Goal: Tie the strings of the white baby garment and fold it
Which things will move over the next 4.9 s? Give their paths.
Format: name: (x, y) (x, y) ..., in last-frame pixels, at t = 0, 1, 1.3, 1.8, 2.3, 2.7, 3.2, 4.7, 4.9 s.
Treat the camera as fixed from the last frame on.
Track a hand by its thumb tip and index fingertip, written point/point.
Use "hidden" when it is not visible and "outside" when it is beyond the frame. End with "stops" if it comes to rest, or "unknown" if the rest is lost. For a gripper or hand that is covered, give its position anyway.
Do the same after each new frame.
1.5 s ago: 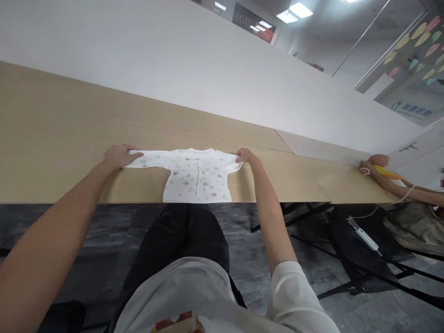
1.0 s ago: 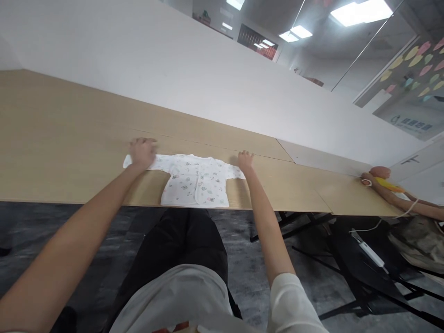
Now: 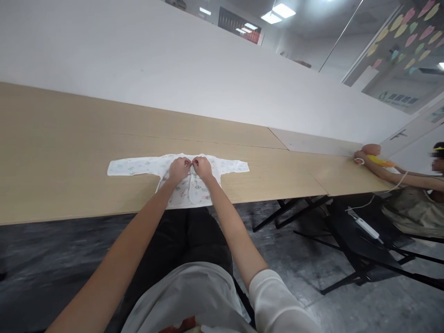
left hand: (190, 164)/(191, 164) (189, 163)/(191, 164) (189, 164)/(192, 165) (191, 171)/(191, 171) (190, 171)/(190, 172) (191, 170)/(191, 171) (193, 169)/(192, 170) (189, 185)/(190, 187) (188, 184)/(190, 187)
right hand: (195, 162)/(191, 164) (195, 162)/(190, 161) (195, 162)/(191, 159) (198, 161)/(196, 160) (194, 173)/(193, 174) (196, 172)/(194, 173) (195, 171)/(193, 170) (196, 186)/(194, 186) (195, 185)/(194, 186)

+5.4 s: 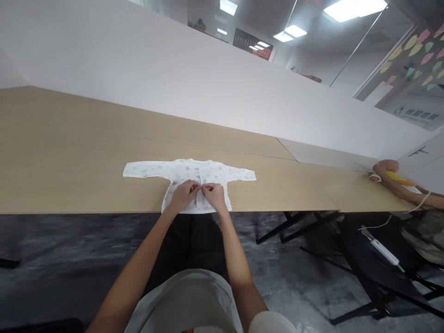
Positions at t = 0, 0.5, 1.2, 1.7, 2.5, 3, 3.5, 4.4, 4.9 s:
left hand: (199, 187)/(199, 189) (199, 188)/(202, 187) (193, 174)/(196, 174) (197, 168)/(199, 167) (197, 167)/(201, 166) (197, 167)/(200, 164) (199, 167)/(200, 166) (196, 167)/(198, 166) (194, 169)/(197, 169)
right hand: (202, 187)/(199, 189) (202, 190)/(199, 186) (210, 172)/(208, 171) (202, 168)/(200, 167) (204, 167)/(200, 165) (203, 168)/(200, 163) (201, 168)/(201, 163) (203, 168)/(203, 163) (202, 169)/(198, 170)

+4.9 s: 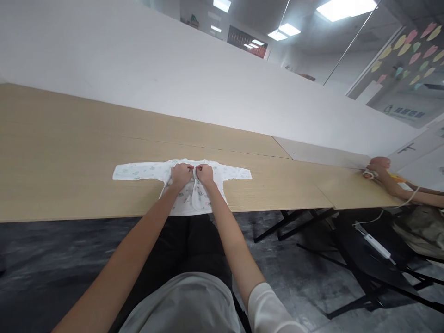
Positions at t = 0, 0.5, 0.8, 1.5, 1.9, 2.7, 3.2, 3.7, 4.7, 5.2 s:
left hand: (190, 170)/(193, 169) (190, 172)/(194, 169) (197, 177)/(197, 178) (194, 175)/(197, 175) (195, 175)/(197, 174) (194, 176)/(195, 170) (191, 176)/(195, 175) (191, 173)/(195, 171) (197, 185)/(198, 187) (194, 185)/(196, 183)
right hand: (198, 169)/(194, 170) (196, 176)/(197, 177) (201, 176)/(198, 173) (199, 175)/(199, 171) (199, 177)/(197, 172) (199, 177)/(198, 171) (200, 176)/(198, 175) (199, 175)/(198, 176) (202, 186)/(201, 181) (199, 186)/(197, 181)

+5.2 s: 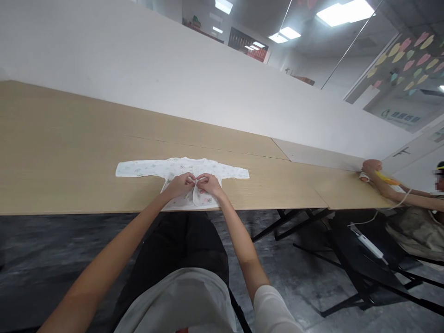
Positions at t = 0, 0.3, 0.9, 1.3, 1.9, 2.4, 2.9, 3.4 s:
white patterned baby garment: (193, 183) (193, 183) (194, 182) (194, 183) (193, 183) (193, 183) (193, 183) (194, 168)
left hand: (193, 184)/(195, 182) (193, 185)/(195, 182) (191, 186)/(194, 181) (193, 184)/(196, 183) (191, 185)/(194, 178) (189, 185)/(191, 177) (163, 164)/(162, 162) (158, 145)/(153, 141)
right hand: (198, 185)/(196, 180) (198, 186)/(196, 180) (197, 185)/(199, 180) (198, 185)/(196, 186) (195, 187)/(195, 187) (192, 199)/(195, 190) (224, 169)/(222, 167) unknown

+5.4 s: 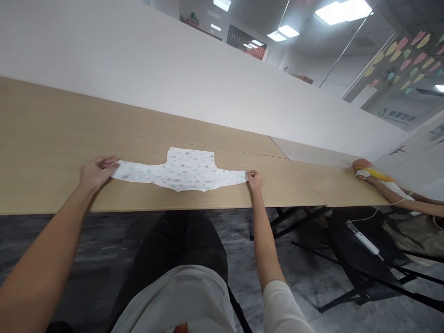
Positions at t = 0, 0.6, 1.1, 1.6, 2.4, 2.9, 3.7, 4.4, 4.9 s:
right hand: (249, 172)/(249, 173) (248, 175)/(247, 173) (243, 164)/(241, 162) (181, 169)/(177, 168) (155, 174)/(159, 172) (111, 174)/(110, 167) (200, 174)/(198, 171) (202, 179)/(200, 179) (202, 173)/(201, 171)

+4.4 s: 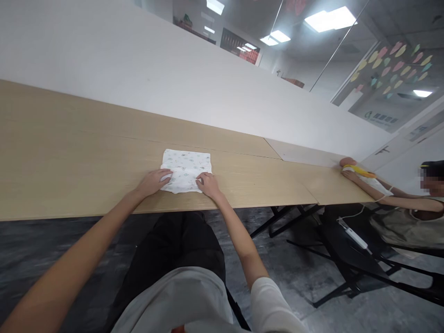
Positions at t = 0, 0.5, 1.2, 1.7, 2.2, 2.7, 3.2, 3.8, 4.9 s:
left hand: (171, 177)/(173, 175) (169, 178)/(173, 173) (158, 181)/(162, 180) (159, 187)/(164, 186) (162, 156)/(161, 158) (165, 164)/(160, 156) (163, 165)/(160, 157) (164, 166)/(161, 162) (166, 168)/(162, 163)
right hand: (198, 181)/(196, 180) (198, 174)/(196, 173) (218, 179)/(211, 179) (216, 186)/(210, 187) (207, 162)/(206, 163) (209, 166)/(209, 164) (209, 169)/(208, 166) stops

